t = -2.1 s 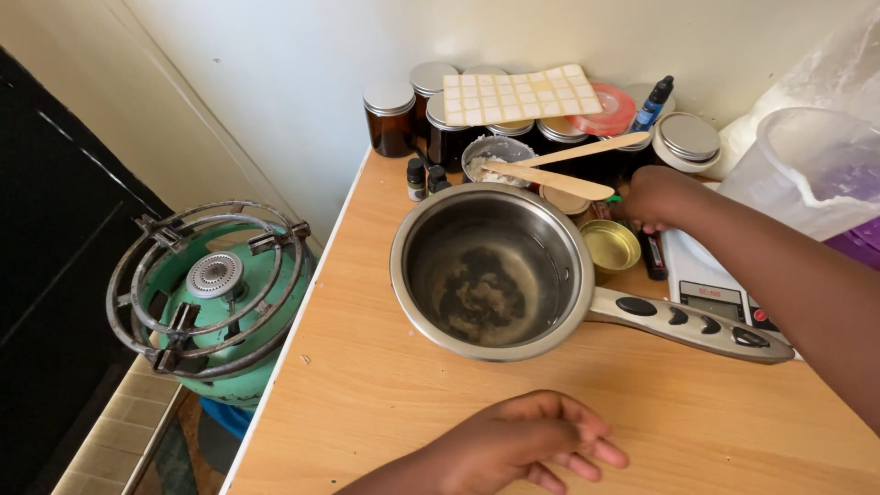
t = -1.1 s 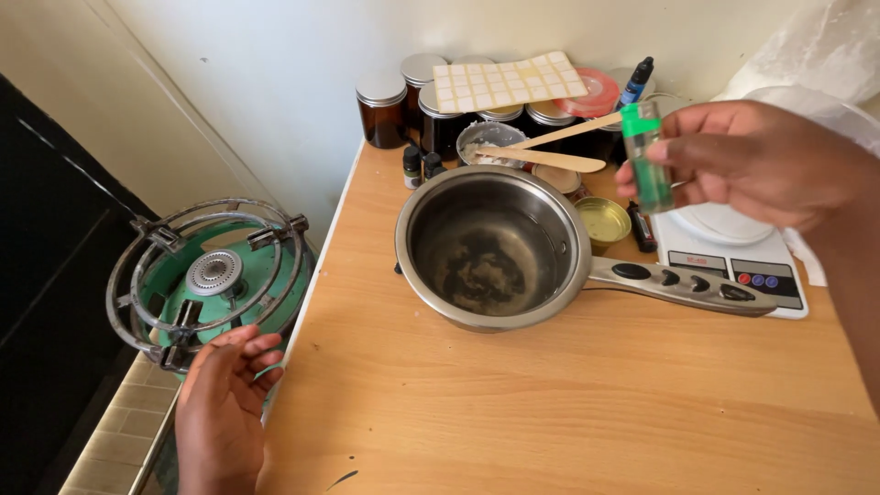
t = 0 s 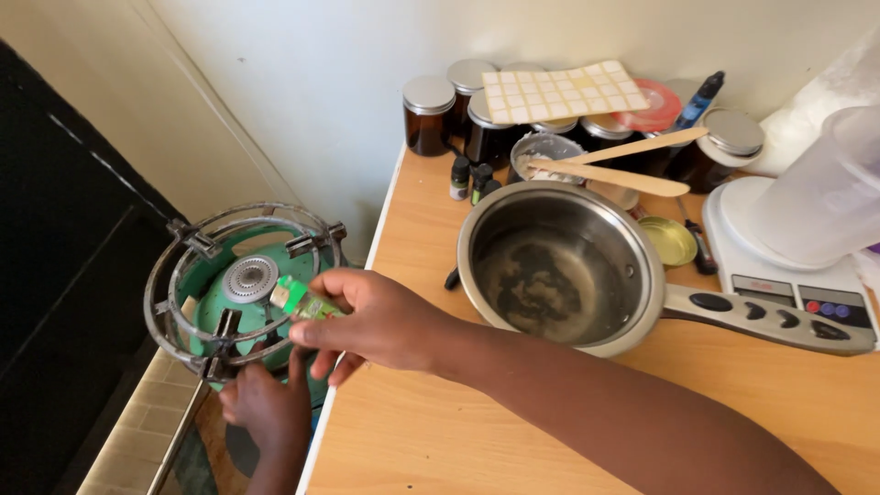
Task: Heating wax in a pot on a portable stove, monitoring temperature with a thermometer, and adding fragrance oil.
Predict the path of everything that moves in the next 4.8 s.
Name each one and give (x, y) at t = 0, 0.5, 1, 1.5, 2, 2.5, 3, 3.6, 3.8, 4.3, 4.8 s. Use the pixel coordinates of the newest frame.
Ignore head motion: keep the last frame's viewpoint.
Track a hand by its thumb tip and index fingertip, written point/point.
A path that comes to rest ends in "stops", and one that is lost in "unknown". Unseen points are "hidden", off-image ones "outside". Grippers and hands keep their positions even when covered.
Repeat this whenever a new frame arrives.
green lighter: (311, 307) (253, 266) (267, 234) (267, 243) (271, 246) (276, 249) (283, 254) (746, 382) (763, 380) (726, 367) (726, 367)
left hand: (299, 350)/(271, 373) (290, 355)/(276, 352) (292, 359)/(275, 351) (281, 357)/(273, 370) (282, 353)/(288, 376) (290, 353)/(293, 385) (300, 368)/(288, 377) (282, 342)/(281, 367) (303, 338)/(275, 374) (304, 437)/(296, 435) outside/(628, 483)
right hand: (293, 329)/(296, 319) (241, 273)/(249, 278) (248, 232)/(279, 262) (245, 234)/(288, 267) (245, 252)/(288, 279) (243, 251)/(278, 279) (278, 261)/(293, 306) (724, 400)/(685, 372) (734, 395)/(708, 369) (785, 347)/(739, 341) (797, 368)/(775, 317)

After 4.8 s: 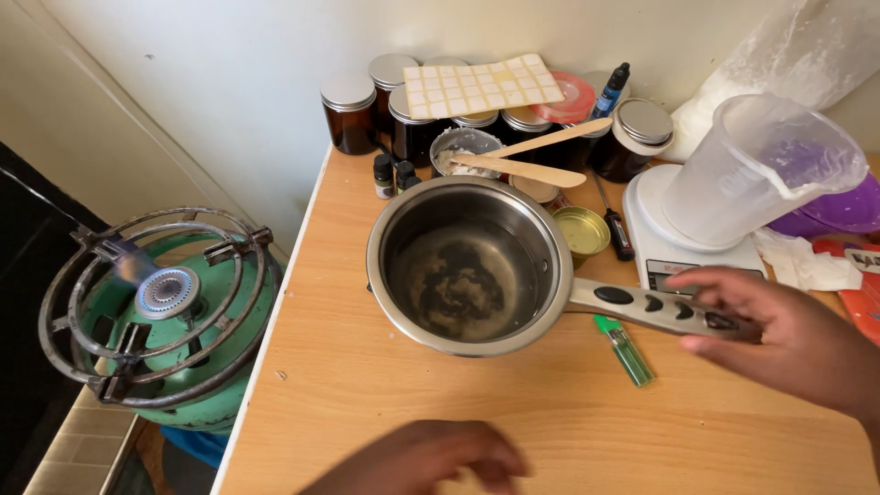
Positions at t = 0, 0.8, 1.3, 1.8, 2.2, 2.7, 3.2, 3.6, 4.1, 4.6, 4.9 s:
steel saucepan: (469, 265) (369, 261) (187, 223) (96, 251) stops
black digital probe thermometer: (617, 234) (617, 234) (617, 234) (617, 234) (617, 234) (617, 234) (617, 234) (617, 234) (617, 239) (647, 213) (657, 209)
left hand: outside/(518, 468) (530, 360)/(537, 312) (330, 240)/(347, 257) (228, 239)/(248, 261) (234, 240)/(248, 262) (235, 242)/(246, 261) (238, 241)/(240, 257) (231, 234)/(243, 247) (224, 236)/(230, 247) stops
right hand: (689, 341)/(671, 293) (573, 362)/(561, 346) (388, 285)/(377, 264) (280, 277)/(264, 254) (281, 276)/(264, 253) (281, 278)/(267, 251) (497, 309)/(509, 292) (624, 243)/(635, 266) (608, 256)/(632, 253) (650, 230)/(670, 226) (673, 227)/(685, 210)

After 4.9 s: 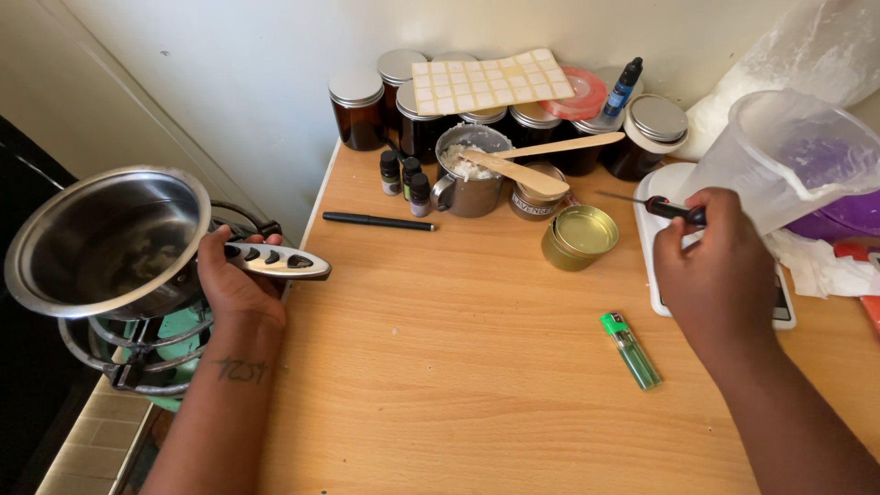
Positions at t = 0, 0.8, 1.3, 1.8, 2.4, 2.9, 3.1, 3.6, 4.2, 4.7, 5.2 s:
black digital probe thermometer: (665, 208) (353, 189) (229, 172) (210, 169) (220, 181) (221, 184) (218, 189) (208, 196) (209, 193) (211, 190) (216, 186)
left hand: (226, 229)/(236, 237) (230, 229)/(235, 236) (225, 229)/(251, 239) (224, 230)/(254, 240) (227, 228)/(251, 239) (236, 228)/(254, 239) (240, 230)/(254, 239) stops
right hand: (682, 226)/(695, 209) (437, 165)/(413, 160) (261, 159)/(261, 153) (236, 164)/(240, 153) (236, 180)/(241, 152) (235, 183)/(238, 148) (229, 185)/(233, 153) (220, 193)/(217, 160) (218, 193)/(214, 160) (220, 187)/(216, 155) (224, 182)/(222, 146)

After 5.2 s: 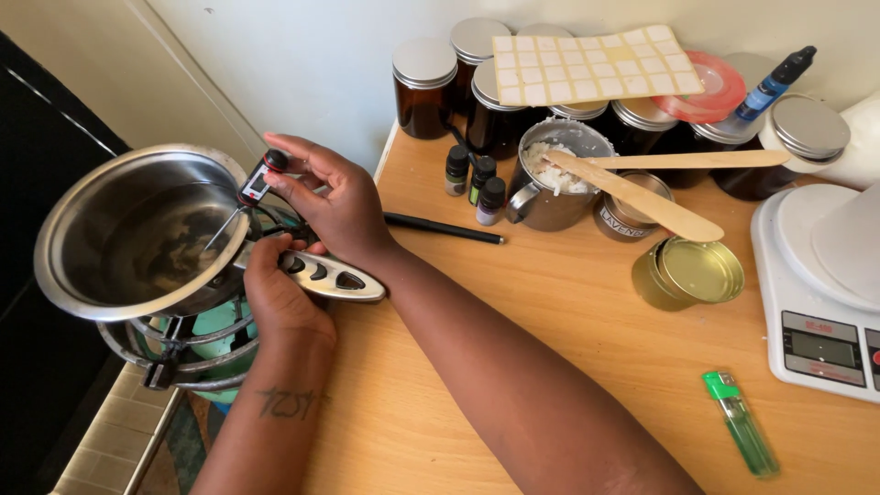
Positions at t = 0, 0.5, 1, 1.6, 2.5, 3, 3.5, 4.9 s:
steel saucepan: (143, 232) (145, 234) (145, 235) (150, 240) (140, 257) stops
black digital probe thermometer: (259, 182) (257, 187) (257, 191) (364, 144) (549, 363) (536, 358) (549, 365) (614, 352)
white tissue: hidden hidden hidden outside outside outside outside (688, 481)
left hand: (285, 234)/(297, 243) (284, 235)/(296, 244) (285, 233)/(298, 243) (281, 244)/(253, 285) (586, 391)/(584, 337) (574, 380)/(573, 331) (588, 399)/(581, 330) (606, 438)/(583, 333)
right hand: (268, 177)/(268, 134) (267, 181)/(265, 139) (266, 182)/(263, 141) (400, 143)/(421, 99) outside unknown

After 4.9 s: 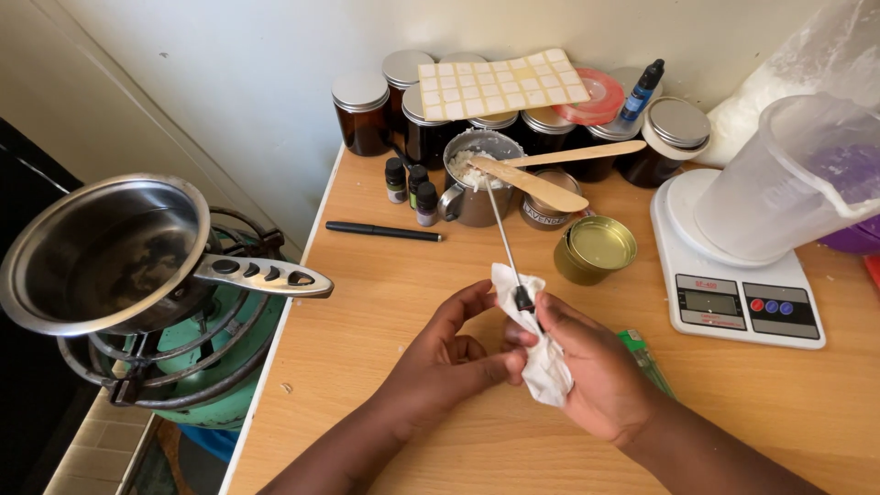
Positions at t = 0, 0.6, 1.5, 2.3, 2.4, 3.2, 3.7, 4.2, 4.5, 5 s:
black digital probe thermometer: (524, 300) (500, 323) (508, 341) (527, 305) (528, 304) (492, 306) (488, 320) (471, 310) (445, 298) (410, 320)
white tissue: (539, 352) (526, 369) (519, 368) (530, 325) (531, 325) (515, 340) (520, 339) (509, 327) (519, 306) (548, 281)
left hand: (516, 365)/(500, 288) (490, 323)/(505, 303) (495, 340)/(503, 305) (508, 366)/(491, 288) (514, 379)/(481, 278) (523, 373)/(434, 253) (492, 336)/(454, 261) (466, 317)/(447, 272) (448, 301)/(407, 249) (416, 337)/(387, 246)
right hand: (544, 295)/(499, 293) (516, 332)/(489, 329) (521, 316)/(499, 361) (518, 326)/(486, 313) (520, 333)/(497, 312) (510, 330)/(500, 346) (510, 320)/(491, 334) (515, 317)/(493, 334) (532, 280)/(512, 305) (550, 278)/(540, 264)

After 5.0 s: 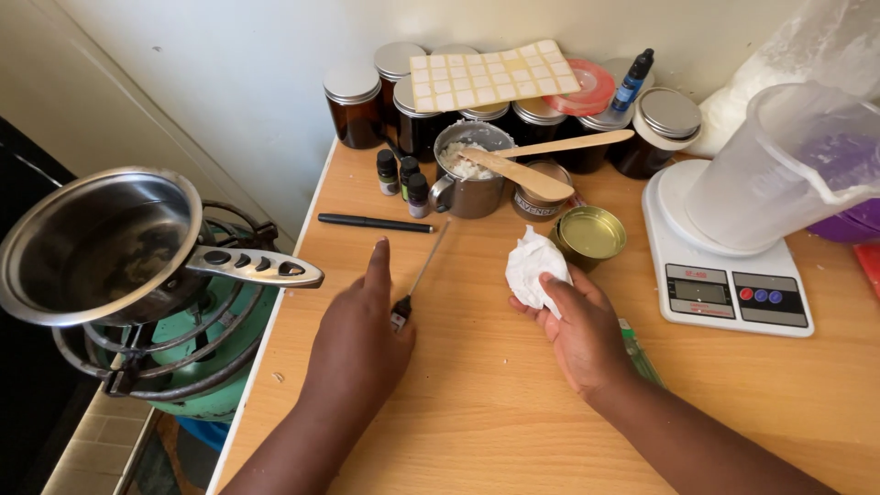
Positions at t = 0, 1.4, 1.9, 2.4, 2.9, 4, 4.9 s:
black digital probe thermometer: (401, 312) (388, 338) stops
white tissue: (536, 271) (575, 291) (573, 295) (506, 315) (592, 366) (477, 296) (538, 282)
left hand: (409, 329)/(380, 239) (541, 411)/(554, 333) (564, 471)/(580, 440) (536, 376)/(508, 286) (553, 390)/(591, 358) (478, 305)/(491, 269) (413, 317)/(395, 283)
right hand: (542, 270)/(532, 256) (588, 239)/(575, 272) (560, 259)/(579, 311) (584, 254)/(478, 263) (623, 240)/(501, 239) (496, 313)/(499, 276) (548, 295)/(547, 293)

